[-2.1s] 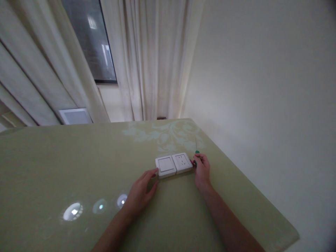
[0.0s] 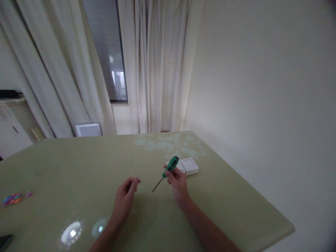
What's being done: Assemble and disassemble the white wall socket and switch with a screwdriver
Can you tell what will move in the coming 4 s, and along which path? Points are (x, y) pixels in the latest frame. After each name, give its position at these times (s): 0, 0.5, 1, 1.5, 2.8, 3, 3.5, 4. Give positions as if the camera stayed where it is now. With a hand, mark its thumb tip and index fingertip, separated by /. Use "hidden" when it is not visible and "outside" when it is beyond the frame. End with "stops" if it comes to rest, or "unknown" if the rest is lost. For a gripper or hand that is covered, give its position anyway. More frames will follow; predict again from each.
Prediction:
green-handled screwdriver: (167, 172) (156, 174) (160, 183) (165, 194) (164, 194) (165, 187) (165, 193) (161, 193)
left hand: (139, 178)/(140, 184) (132, 174)/(134, 179) (128, 172)/(130, 178) (129, 175)/(132, 180) (133, 178)/(132, 185) (133, 178)/(132, 184) (133, 178)/(133, 184) (131, 177)/(130, 182)

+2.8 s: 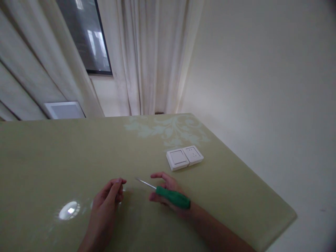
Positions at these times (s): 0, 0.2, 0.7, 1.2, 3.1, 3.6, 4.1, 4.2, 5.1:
green-handled screwdriver: (165, 194) (167, 188) (166, 194) (160, 192) (167, 184) (165, 200) (163, 203) (163, 202) (182, 190)
white switch box with dark interior: (177, 159) (177, 159) (177, 159) (177, 159) (149, 202) (148, 204) (147, 205) (147, 206) (150, 209)
white rectangular rocker plate: hidden hidden hidden hidden (153, 201) (152, 202) (152, 203) (151, 204) (150, 212)
right hand: (148, 197)/(152, 180) (149, 201)/(156, 186) (165, 168)/(153, 176) (155, 178)/(153, 172) (154, 200)/(153, 176) (153, 223)/(147, 190) (151, 224)/(145, 193) (151, 223)/(145, 192) (173, 180)/(181, 179)

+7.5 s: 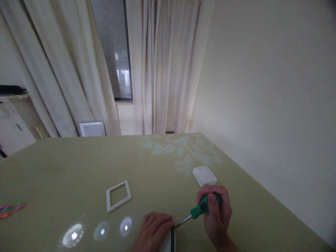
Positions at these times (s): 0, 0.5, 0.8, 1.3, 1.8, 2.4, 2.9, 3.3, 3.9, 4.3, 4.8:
green-handled screwdriver: (198, 211) (188, 206) (174, 199) (177, 196) (193, 214) (189, 214) (187, 223) (188, 205) (183, 204) (172, 200) (168, 201)
white switch box with dark interior: (168, 240) (156, 227) (141, 214) (144, 218) (161, 241) (156, 229) (157, 229) (154, 225) (152, 220) (141, 207) (136, 207)
white rectangular rocker plate: (167, 242) (155, 228) (141, 215) (143, 218) (160, 243) (156, 231) (157, 230) (154, 226) (151, 220) (140, 207) (135, 205)
left hand: (174, 249)/(175, 223) (160, 231)/(162, 211) (147, 213)/(149, 198) (149, 218)/(152, 202) outside/(173, 225) (163, 237)/(165, 213) (163, 234)/(166, 213) (160, 228)/(165, 212) (158, 220)/(159, 206) (147, 205)/(147, 195) (141, 201)/(141, 191)
right hand: (211, 195)/(206, 196) (196, 193)/(199, 195) (180, 192)/(185, 194) (180, 189)/(188, 181) (193, 202)/(206, 198) (191, 202)/(202, 200) (188, 209)/(198, 209) (193, 187)/(199, 188) (187, 186)/(195, 190) (176, 192)/(184, 192) (169, 194)/(174, 196)

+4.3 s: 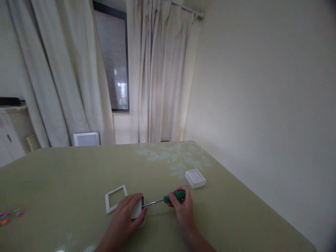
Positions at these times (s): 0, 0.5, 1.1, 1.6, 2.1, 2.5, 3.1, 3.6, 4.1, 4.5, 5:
green-handled screwdriver: (167, 199) (163, 201) (165, 200) (166, 198) (169, 201) (170, 208) (176, 207) (186, 228) (186, 216) (165, 186) (168, 198)
white switch box with dark interior: (138, 209) (133, 209) (138, 212) (137, 214) (144, 219) (157, 222) (161, 225) (156, 222) (151, 222) (143, 227) (143, 227)
white rectangular rocker plate: (138, 209) (132, 208) (136, 212) (135, 213) (144, 220) (155, 225) (160, 227) (155, 223) (148, 224) (126, 202) (124, 209)
left hand: (144, 207)/(144, 197) (138, 204)/(138, 195) (142, 211)/(144, 199) (139, 209)/(144, 200) (146, 217)/(154, 206) (151, 223)/(162, 211) (159, 224)/(165, 213) (150, 223)/(161, 211) (152, 221)/(154, 212) (132, 201)/(131, 203) (132, 200)/(136, 201)
right hand: (170, 190)/(177, 192) (164, 194)/(169, 197) (166, 192)/(171, 193) (169, 194)/(177, 183) (165, 195)/(173, 195) (170, 218)/(175, 207) (178, 215)/(177, 208) (185, 235)/(190, 239) (188, 218)/(187, 214) (165, 186)/(163, 192) (168, 199)/(167, 198)

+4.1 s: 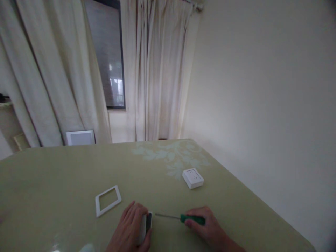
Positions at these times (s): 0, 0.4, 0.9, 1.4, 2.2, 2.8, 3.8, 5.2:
green-handled screwdriver: (183, 218) (161, 187) (164, 200) (171, 202) (161, 201) (167, 213) (171, 196) (153, 187)
white switch box with dark interior: (146, 227) (137, 233) (137, 233) (145, 230) (147, 229) (146, 227) (133, 227) (140, 232)
white rectangular rocker plate: (143, 228) (119, 205) (117, 212) (110, 222) stops
white rectangular rocker plate: hidden (132, 230) (132, 230) hidden hidden hidden (107, 206) (95, 223)
left hand: (147, 225)/(149, 216) (125, 204)/(124, 207) (126, 204)/(130, 203) (140, 223)/(150, 209) (145, 214)/(152, 213) (142, 214)/(147, 213) (114, 201)/(117, 198) (147, 240)/(147, 209)
right hand: (185, 221)/(184, 215) (161, 187)/(159, 194) (164, 201)/(163, 200) (170, 207)/(171, 205) (159, 209)/(162, 204) (165, 215)/(166, 214) (171, 197)/(176, 191) (146, 185)/(148, 183)

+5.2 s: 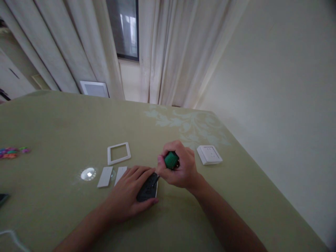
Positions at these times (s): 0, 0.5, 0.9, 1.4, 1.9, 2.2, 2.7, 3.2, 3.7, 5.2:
green-handled screwdriver: (169, 162) (170, 161) (170, 160) (165, 164) (159, 175) (165, 165) (162, 168) (163, 166) (159, 172) (168, 168)
right hand: (160, 158)/(163, 158) (161, 156)/(164, 156) (161, 157)/(164, 157) (150, 167)/(159, 165) (148, 176)/(152, 173) (156, 158)/(163, 159) (154, 168)/(152, 164) (156, 165)/(158, 163) (153, 173)/(150, 166) (164, 158)/(162, 144)

